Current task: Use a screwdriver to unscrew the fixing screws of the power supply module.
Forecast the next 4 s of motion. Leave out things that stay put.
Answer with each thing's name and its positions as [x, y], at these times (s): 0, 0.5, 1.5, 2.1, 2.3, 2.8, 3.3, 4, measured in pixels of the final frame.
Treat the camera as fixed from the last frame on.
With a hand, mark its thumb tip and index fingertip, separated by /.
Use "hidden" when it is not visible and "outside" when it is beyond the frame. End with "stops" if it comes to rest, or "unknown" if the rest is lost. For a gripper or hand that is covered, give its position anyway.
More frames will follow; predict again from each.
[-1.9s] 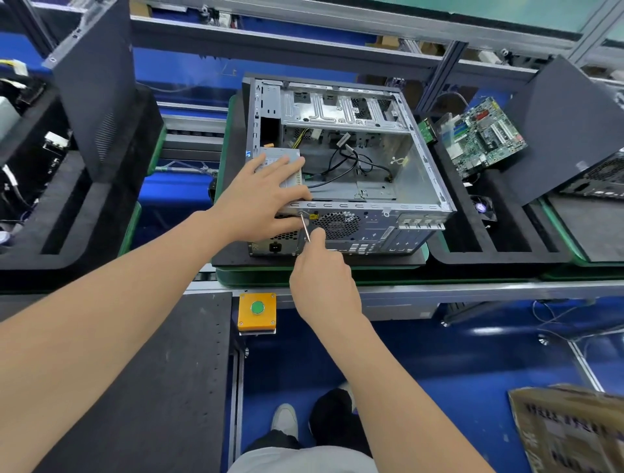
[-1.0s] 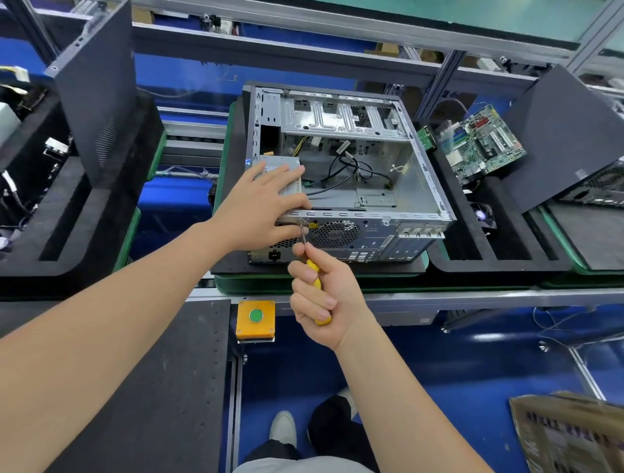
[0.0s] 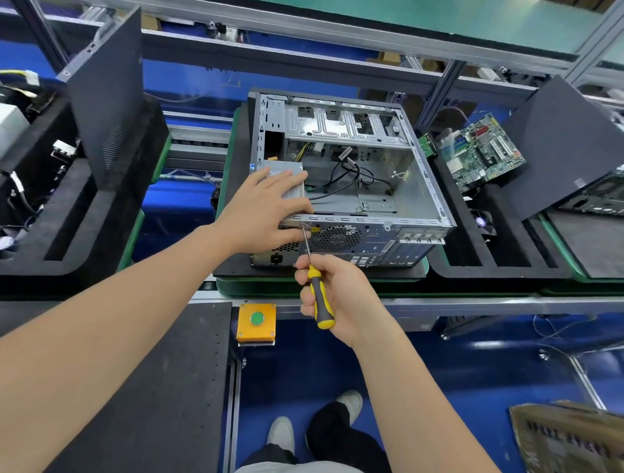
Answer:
yellow and black screwdriver: [316, 281] [318, 274] [316, 283] [313, 280] [308, 247] [309, 245] [325, 276] [308, 245]
right hand: [307, 262]/[295, 267] [304, 252]/[292, 251] [311, 267]/[295, 278] [305, 260]/[289, 264] [313, 257]/[306, 271] [315, 254]/[309, 273] [314, 255]/[302, 262] [308, 251]/[305, 265]

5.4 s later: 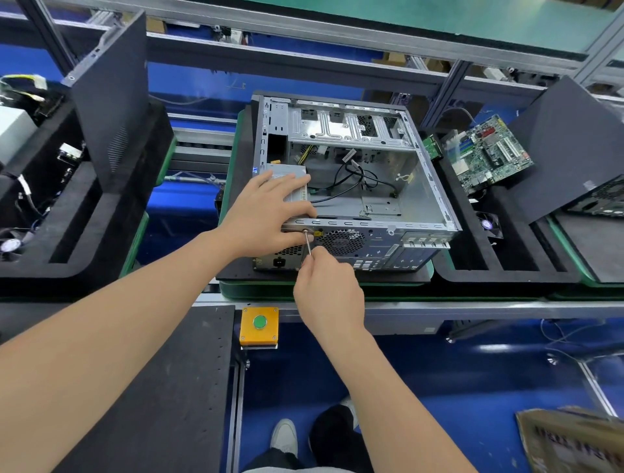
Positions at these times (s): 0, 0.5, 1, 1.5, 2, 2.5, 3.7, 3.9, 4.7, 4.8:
yellow and black screwdriver: [310, 250] [309, 248] [312, 252] [321, 282] [315, 256] [324, 289] [311, 255] [311, 256] [471, 258] [510, 255]
left hand: [312, 234]/[311, 216] [275, 230]/[278, 229] [315, 235]/[313, 243] [310, 236]/[318, 241] [314, 246]/[320, 238] [313, 242]/[319, 239] [311, 233]/[317, 237] [310, 236]/[315, 240] [440, 238]/[446, 236] [466, 244]/[473, 242]
right hand: [312, 257]/[311, 268] [313, 263]/[315, 266] [312, 255]/[314, 254] [311, 263]/[295, 265] [318, 264]/[313, 276] [318, 256]/[301, 273] [312, 261]/[313, 258] [309, 264]/[309, 263] [466, 240]/[457, 247] [504, 239]/[493, 249]

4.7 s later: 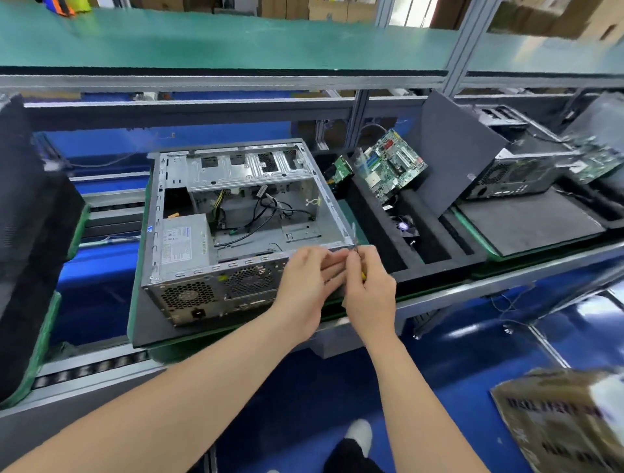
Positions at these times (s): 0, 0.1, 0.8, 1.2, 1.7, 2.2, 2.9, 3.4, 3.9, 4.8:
yellow and black screwdriver: [361, 268] [395, 257] [421, 236] [414, 233] [336, 226] [203, 320] [191, 338] [187, 335] stops
left hand: [330, 257]/[336, 253] [356, 256]/[365, 252] [384, 250]/[381, 253] [390, 227]/[389, 222] [282, 201]/[296, 193] [158, 253]/[168, 232] [166, 256]/[157, 254] [173, 260]/[159, 256] [173, 261]/[159, 257] [171, 259]/[163, 266]
right hand: [353, 253]/[347, 262] [388, 244]/[381, 255] [420, 234]/[416, 242] [414, 223]/[402, 223] [329, 203]/[313, 203] [191, 294]/[174, 297] [184, 315]/[164, 299] [182, 316]/[158, 290] [183, 316]/[159, 291] [187, 313]/[161, 291]

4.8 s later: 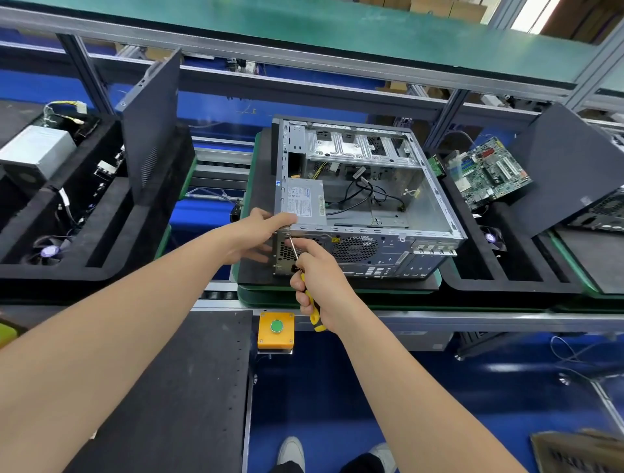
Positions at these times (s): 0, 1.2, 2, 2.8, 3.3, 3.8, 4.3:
yellow and black screwdriver: [304, 280] [304, 284] [297, 276] [293, 252] [302, 275] [297, 276] [289, 249]
left hand: [297, 214]/[277, 221] [294, 245]/[295, 241] [266, 198]/[264, 210] [304, 204]/[305, 186] [301, 206]/[301, 185] [305, 184]/[303, 176] [305, 185]/[302, 177]
right hand: [306, 263]/[286, 239] [299, 259]/[285, 263] [287, 256]/[280, 260] [294, 255]/[293, 271] [291, 256]/[285, 264] [286, 259]/[278, 261] [292, 255]/[290, 272]

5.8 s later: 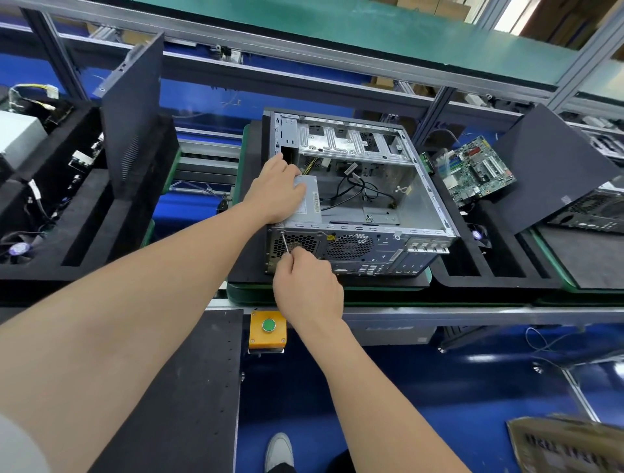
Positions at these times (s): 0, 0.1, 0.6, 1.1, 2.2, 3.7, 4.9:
yellow and black screwdriver: [287, 247] [286, 248] [297, 273] [287, 279] [295, 271] [298, 280] [286, 254]
left hand: [299, 182]/[295, 172] [298, 181]/[296, 173] [300, 182]/[295, 173] [299, 182]/[295, 173] [300, 182]/[296, 174] [297, 182]/[299, 172] [289, 232]/[295, 239]
right hand: [289, 253]/[289, 274] [294, 259]/[284, 282] [288, 258]/[283, 266] [284, 262]/[267, 266] [285, 259]/[282, 267] [286, 258]/[279, 261] [289, 255]/[287, 264]

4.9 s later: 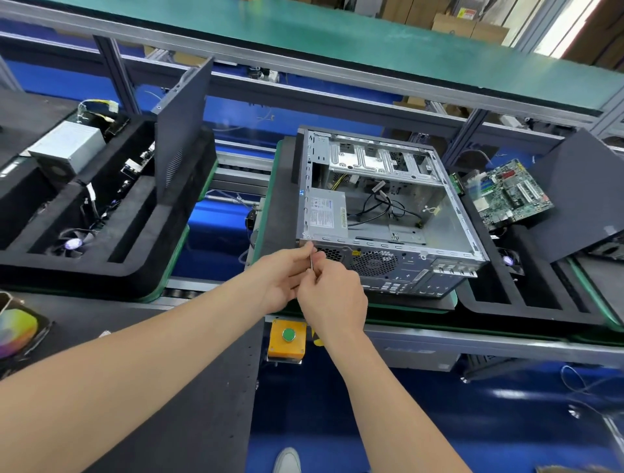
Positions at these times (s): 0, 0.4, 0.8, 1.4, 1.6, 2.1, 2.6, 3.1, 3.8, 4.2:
yellow and black screwdriver: [312, 266] [313, 298] [332, 298] [311, 264] [315, 318] [320, 294] [317, 304] [315, 272] [325, 277] [432, 295]
left hand: [316, 245]/[321, 252] [313, 248]/[319, 252] [306, 254]/[319, 253] [316, 255]/[324, 253] [313, 255]/[322, 252] [313, 254]/[324, 254] [310, 253]/[318, 253] [311, 248]/[320, 252] [322, 257]/[329, 259] [395, 282]/[396, 292]
right hand: [315, 268]/[312, 276] [310, 269]/[303, 282] [313, 267]/[311, 269] [315, 269]/[314, 271] [311, 269]/[307, 288] [311, 272]/[304, 272] [316, 274]/[303, 286] [311, 274]/[308, 283] [321, 285]/[319, 293] [424, 279]/[417, 284]

